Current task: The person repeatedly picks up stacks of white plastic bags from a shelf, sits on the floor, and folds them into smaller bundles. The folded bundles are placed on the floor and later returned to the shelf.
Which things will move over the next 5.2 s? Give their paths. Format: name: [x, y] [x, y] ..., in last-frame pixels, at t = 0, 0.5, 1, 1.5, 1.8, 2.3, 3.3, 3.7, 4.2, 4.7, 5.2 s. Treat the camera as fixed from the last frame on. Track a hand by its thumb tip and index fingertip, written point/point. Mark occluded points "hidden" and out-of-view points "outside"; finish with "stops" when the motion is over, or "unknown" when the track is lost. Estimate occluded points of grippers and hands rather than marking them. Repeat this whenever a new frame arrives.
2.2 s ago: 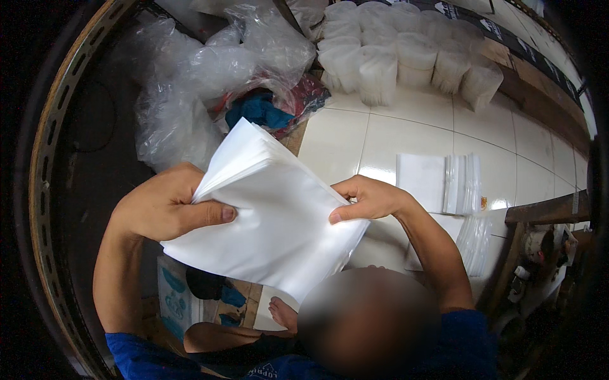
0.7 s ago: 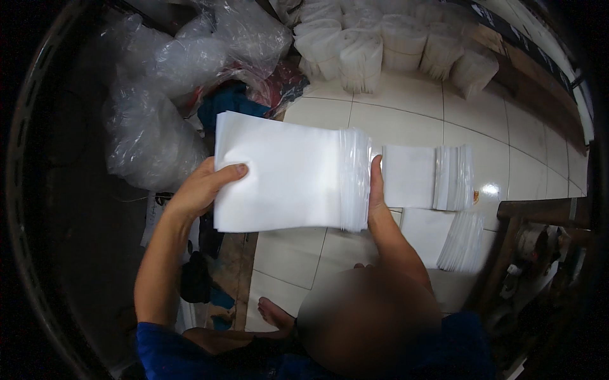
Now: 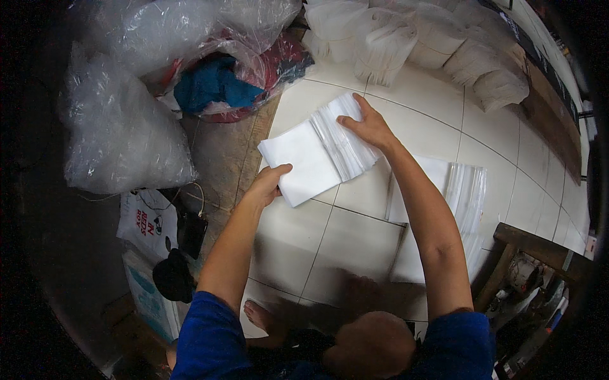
left hand: [291, 165]/[289, 164] [292, 163]/[292, 165] [308, 183]/[293, 151] [315, 189]/[293, 158] [315, 189]/[292, 157] [309, 189]/[291, 156] [181, 287]/[188, 260] unknown
right hand: [340, 119]/[357, 95] [295, 167]/[293, 156] [293, 171]/[293, 150] [301, 159]/[308, 127] [308, 157]/[312, 125] [307, 212]/[310, 189] unknown

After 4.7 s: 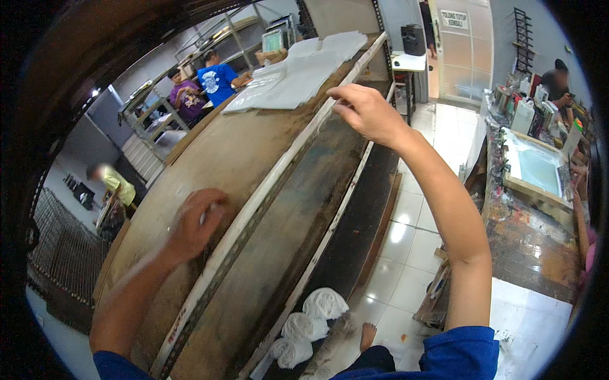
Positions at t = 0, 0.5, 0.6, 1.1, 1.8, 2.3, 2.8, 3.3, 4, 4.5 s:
stack of white plastic bags: [278, 88] [278, 88] [278, 88] [267, 96] [269, 86] [273, 86] [259, 85] [227, 107] [243, 110] [244, 108]
left hand: [214, 214]/[215, 201] [219, 216]/[220, 207] [221, 218]/[221, 208] [231, 220]/[227, 210] [306, 105]/[291, 92] [300, 102]/[296, 95] [245, 87]/[236, 80] [207, 133]/[192, 142] [214, 123]/[205, 129] [214, 121]/[204, 126]
right hand: [331, 110]/[328, 95] [315, 79]/[312, 80] [312, 82]/[313, 83] [312, 89]/[315, 88] [314, 88]/[310, 88] [323, 88]/[307, 86] [288, 72]/[279, 66] [212, 78]/[207, 76] [225, 81]/[218, 81] [225, 80]/[215, 80]

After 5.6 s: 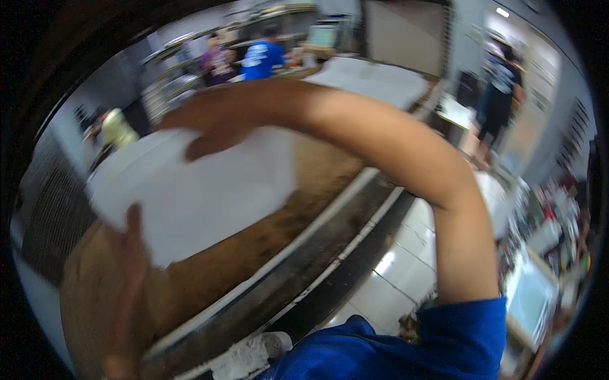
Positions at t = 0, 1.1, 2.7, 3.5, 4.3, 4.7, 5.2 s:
stack of white plastic bags: [195, 195] [195, 190] [217, 178] [200, 185] [200, 195] [207, 186] [185, 194]
left hand: [136, 201]/[125, 193] [163, 211]/[135, 190] unknown
right hand: [193, 158]/[175, 138] [191, 156]/[177, 128] [207, 135]/[194, 118] [174, 175]/[152, 122] [120, 193]/[134, 142] [203, 155]/[190, 123] [145, 170]/[153, 129]

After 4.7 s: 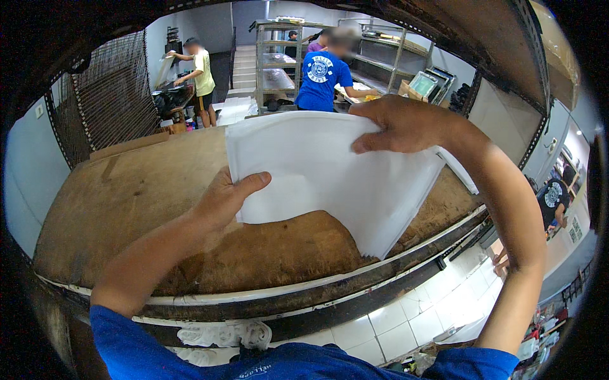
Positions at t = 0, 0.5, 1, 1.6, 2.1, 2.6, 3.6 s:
stack of white plastic bags: [333, 176] [315, 173] [308, 173] [301, 171] [306, 175] [311, 167] [319, 180]
left hand: [266, 173]/[269, 174] [283, 200]/[271, 191] [255, 190]/[255, 178] [263, 184]/[260, 179] [248, 171]/[251, 170] [261, 191]/[252, 173] [262, 197]/[257, 189]
right hand: [353, 150]/[344, 114] [299, 130]/[305, 96] [288, 104]/[293, 80] [256, 102]/[261, 96] [269, 155]/[265, 103] [350, 132]/[337, 114] [353, 140]/[344, 120]

